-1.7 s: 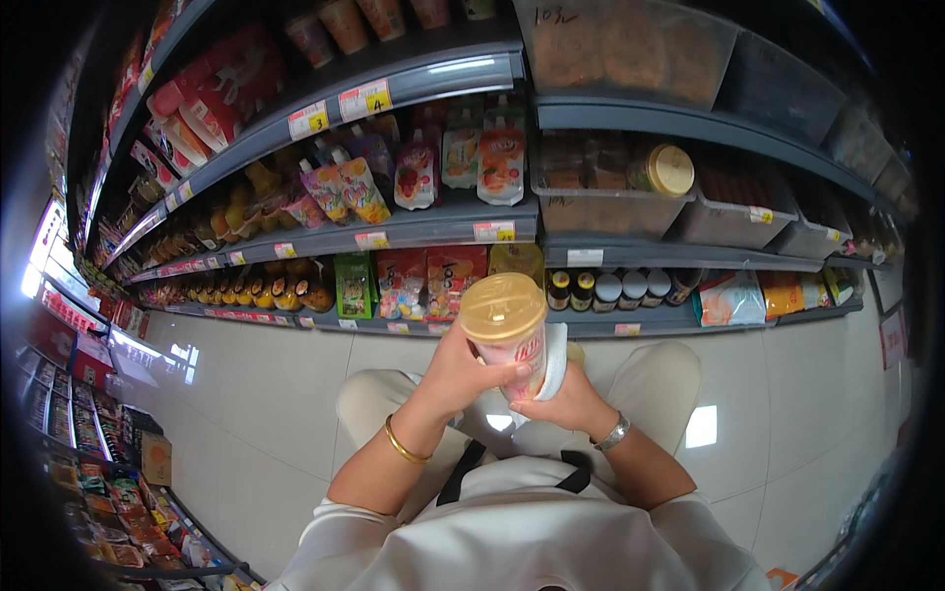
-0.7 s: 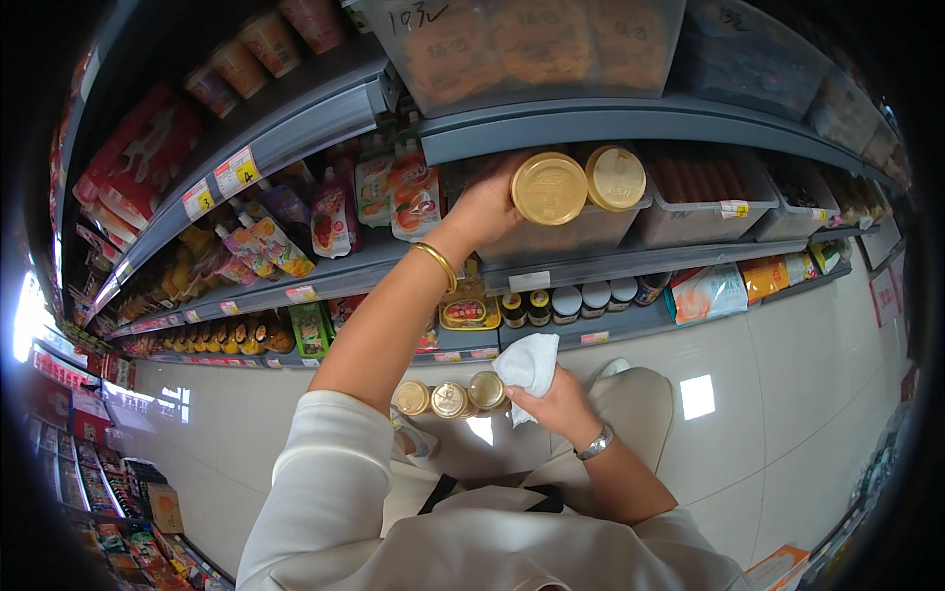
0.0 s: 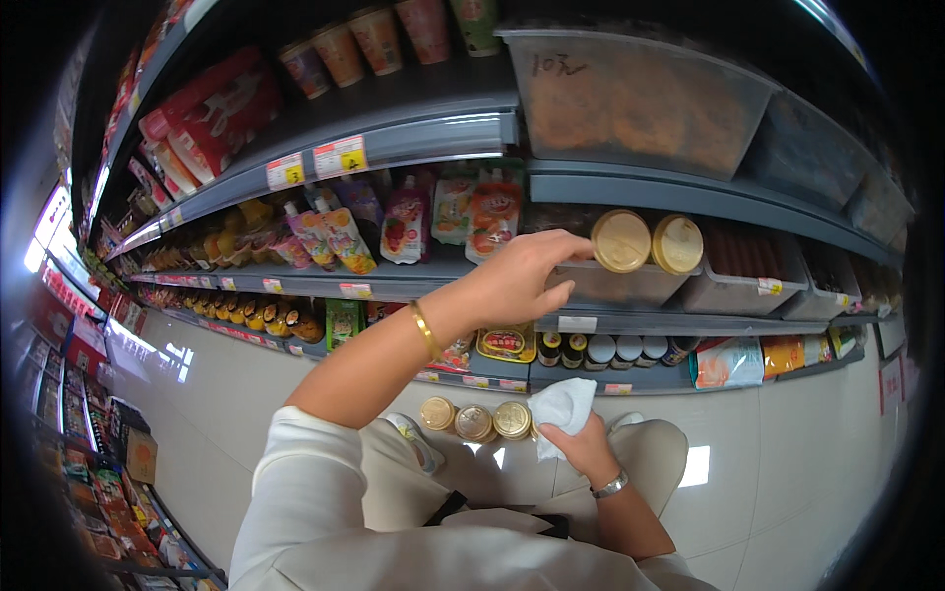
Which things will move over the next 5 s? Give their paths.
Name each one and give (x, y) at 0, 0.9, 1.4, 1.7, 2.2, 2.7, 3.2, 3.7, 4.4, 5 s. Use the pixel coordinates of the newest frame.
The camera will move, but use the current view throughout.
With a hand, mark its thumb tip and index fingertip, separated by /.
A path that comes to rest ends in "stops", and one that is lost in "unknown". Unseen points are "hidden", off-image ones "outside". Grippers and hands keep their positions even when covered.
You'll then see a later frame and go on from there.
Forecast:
white wiping cloth: (561, 409) (548, 422) (553, 426) (547, 420) (564, 381) (474, 398) (520, 433) (561, 391) (536, 427) (541, 407)
green milk tea cup with gold lid: (475, 25) (475, 25) (468, 30) (464, 33) (356, 242) (446, 391) (483, 402) (481, 405) (448, 401) (485, 379)
left hand: (568, 285)/(592, 251) (465, 12)/outside (482, 4)/outside outside (307, 227)/(305, 171) (456, 407)/(440, 359) (450, 409)/(442, 346) (488, 446)/(457, 372) (462, 434)/(462, 377) (487, 421)/(466, 321)
right hand: (542, 427)/(550, 404) (556, 421)/(545, 410) (561, 424)/(548, 415) (554, 417)/(544, 411) (565, 396)/(559, 379) (450, 437)/(471, 365) (478, 460)/(481, 414) (543, 419)/(544, 395) (546, 428)/(527, 416) (540, 408)/(531, 385)

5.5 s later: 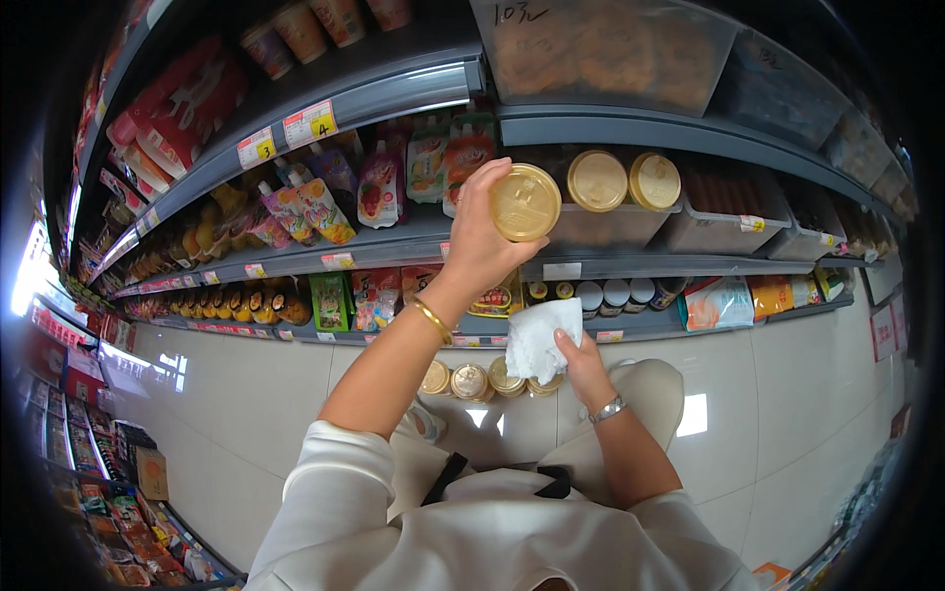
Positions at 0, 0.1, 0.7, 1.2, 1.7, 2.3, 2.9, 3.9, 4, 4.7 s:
white wiping cloth: (542, 338) (542, 341) (542, 351) (520, 359) (531, 363) (525, 359) (460, 318) (519, 402) (521, 398) (549, 402)
green milk tea cup with gold lid: (523, 204) (534, 191) (525, 180) stops
pink milk tea cup with gold lid: (388, 13) (388, 13) (388, 13) (388, 13) (403, 6) outside (420, 310) (463, 395) (465, 394) (436, 395)
left hand: (540, 239)/(509, 163) (547, 224)/(520, 156) (517, 218)/(518, 181) outside outside outside (425, 316)/(414, 287) (481, 422)/(446, 353) (483, 422)/(450, 354) (458, 413)/(423, 369)

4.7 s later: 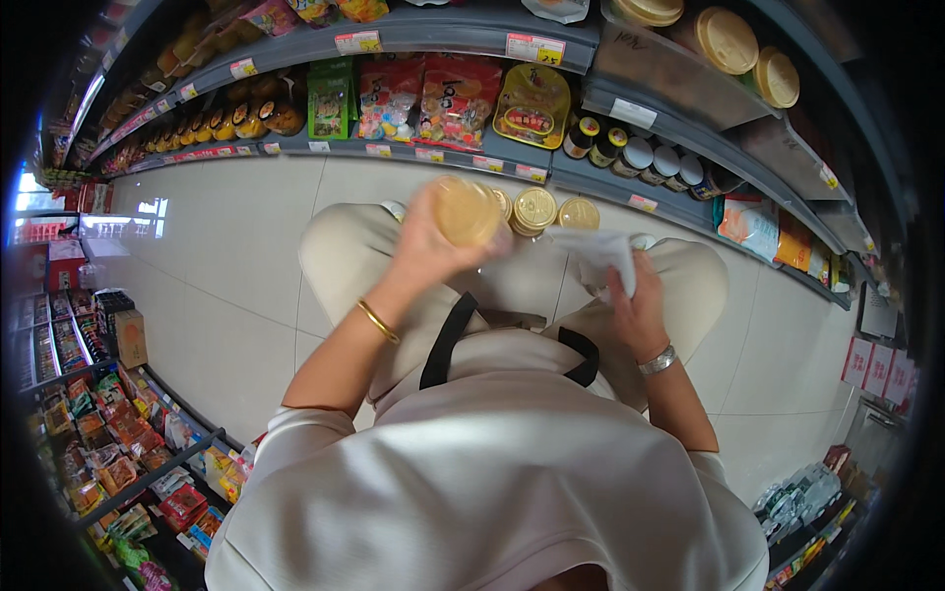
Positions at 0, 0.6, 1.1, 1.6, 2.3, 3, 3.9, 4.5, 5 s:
white wiping cloth: (598, 256) (641, 204) (595, 198) (584, 200) (575, 150) (541, 168) (541, 172) (622, 128) (483, 143)
pink milk tea cup with gold lid: (470, 217) (384, 158) (425, 190) stops
yellow-orange milk tea cup with gold lid: hidden hidden hidden hidden hidden hidden hidden (416, 30) (447, 141)
left hand: (489, 245)/(451, 183) (385, 179)/(379, 137) (423, 209)/(418, 183) (415, 215)/(405, 190) (418, 5)/outside unknown
right hand: (606, 274)/(608, 256) (649, 224)/(650, 218) (610, 211)/(608, 205) (598, 217)/(597, 209) (597, 164)/(589, 163) (554, 175)/(554, 182) (556, 173)/(551, 180) (615, 167)/(596, 127) (463, 202)/(476, 116)

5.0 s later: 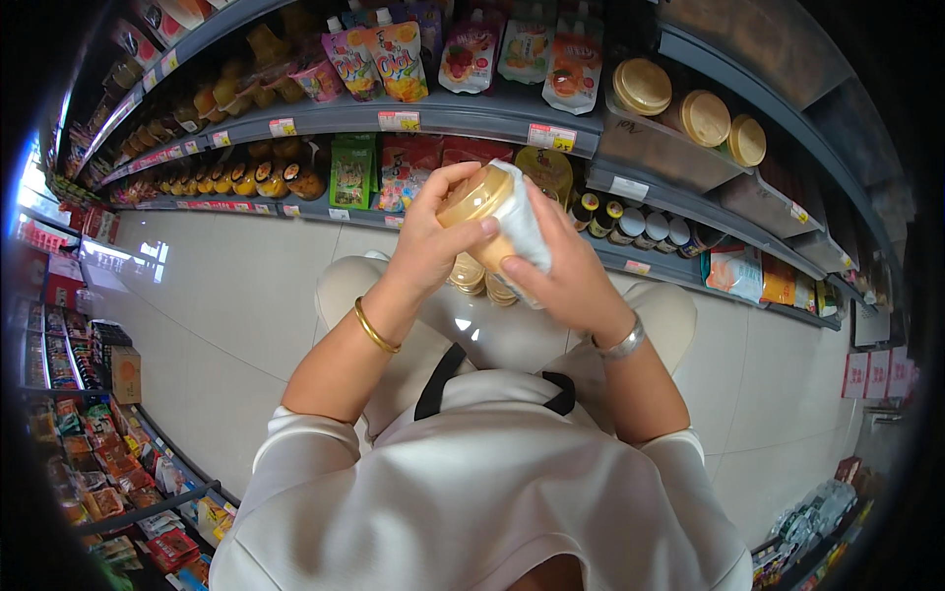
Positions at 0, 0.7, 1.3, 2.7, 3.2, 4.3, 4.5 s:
white wiping cloth: (523, 222) (583, 232) (552, 253) (543, 262) (544, 261) (548, 270) (547, 271)
yellow-orange milk tea cup with gold lid: (487, 219) (500, 230) (411, 214) (435, 251) (428, 247) stops
left hand: (481, 218)/(474, 170) (509, 267)/(475, 161) (421, 221)/(390, 173) (437, 275)/(414, 225) (421, 208)/(421, 174) outside outside
right hand: (508, 270)/(517, 199) (575, 246)/(571, 228) (564, 267)/(559, 255) (556, 263)/(552, 263) (556, 271)/(553, 261) (569, 267)/(556, 261) (569, 266)/(555, 262)

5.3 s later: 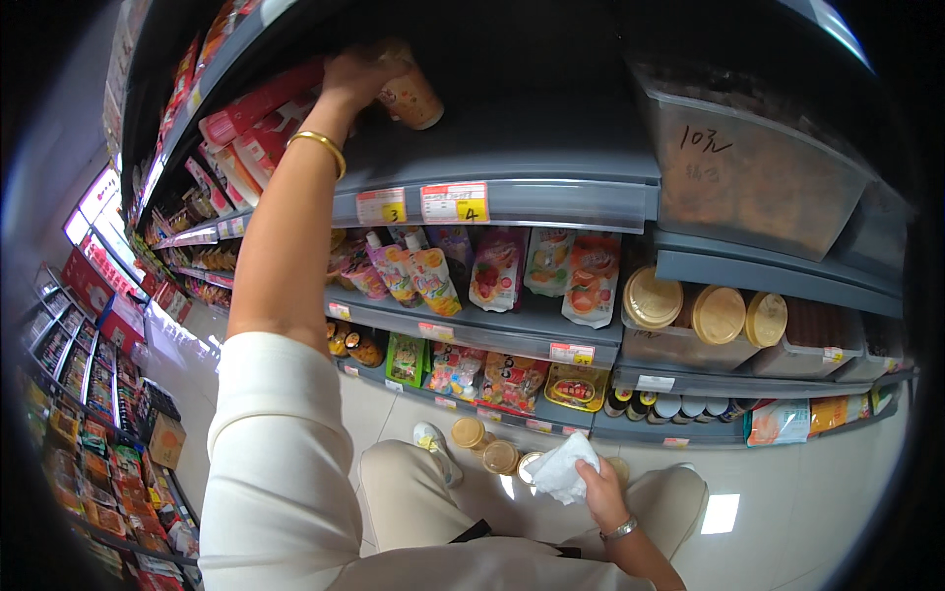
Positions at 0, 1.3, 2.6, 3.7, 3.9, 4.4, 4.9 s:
white wiping cloth: (563, 467) (577, 467) (559, 90) (471, 126) stops
orange milk tea cup with gold lid: (408, 89) (523, 449) (329, 342) (316, 348) (320, 344) (318, 345) (327, 346)
purple milk tea cup with gold lid: (395, 93) (395, 93) (395, 93) (395, 93) (392, 86) (420, 73) (640, 51)
left hand: (398, 62)/(379, 42) (484, 514)/(501, 401) (300, 353)/(318, 311) (290, 361)/(303, 316) (296, 356)/(308, 313) (298, 357)/(305, 315) (310, 359)/(312, 315)
right hand: (579, 461)/(570, 458) (534, 511)/(529, 448) (541, 84)/(565, 80) (395, 68)/(410, 39) (395, 71)/(389, 42) (403, 54)/(420, 34) (601, 17)/(612, 1)

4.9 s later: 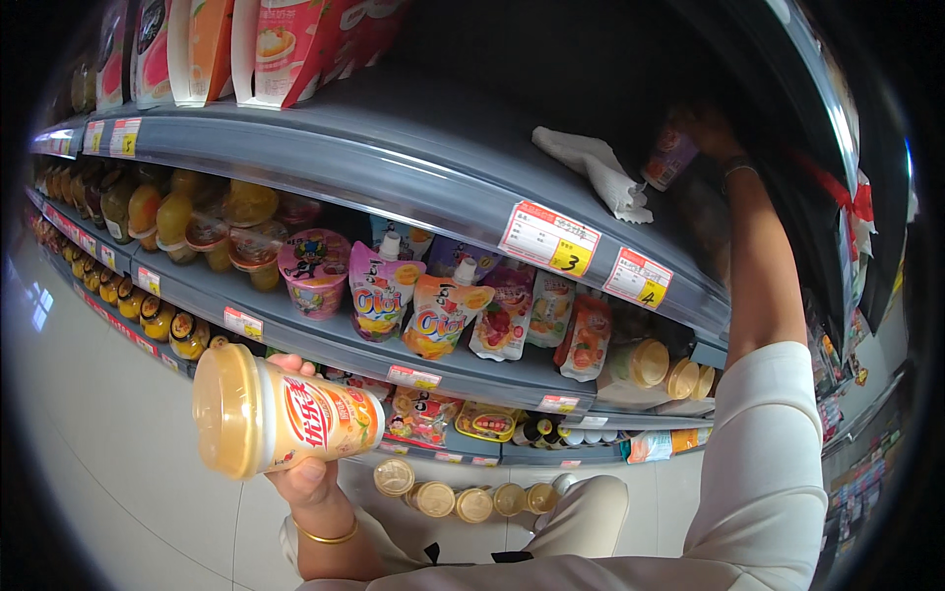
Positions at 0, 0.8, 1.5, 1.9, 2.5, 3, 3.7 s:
white wiping cloth: (595, 168) (580, 157) (420, 69) (506, 140) (705, 370) (626, 420) hidden
orange milk tea cup with gold lid: (286, 414) (280, 415) (262, 409) (263, 421) (481, 380) (528, 399) (541, 451)
left hand: (305, 462)/(253, 355) (294, 468)/(245, 354) (238, 466)/(224, 349) (264, 490)/(217, 369) (519, 481)/(465, 397) (577, 510)/(552, 415) (572, 528)/(564, 420)
right hand: (668, 113)/(674, 102) (584, 159)/(571, 141) (422, 77)/(392, 60) (559, 178)/(498, 143) (726, 375)/(717, 341) (620, 394)/(611, 381) (578, 508)/(577, 420)

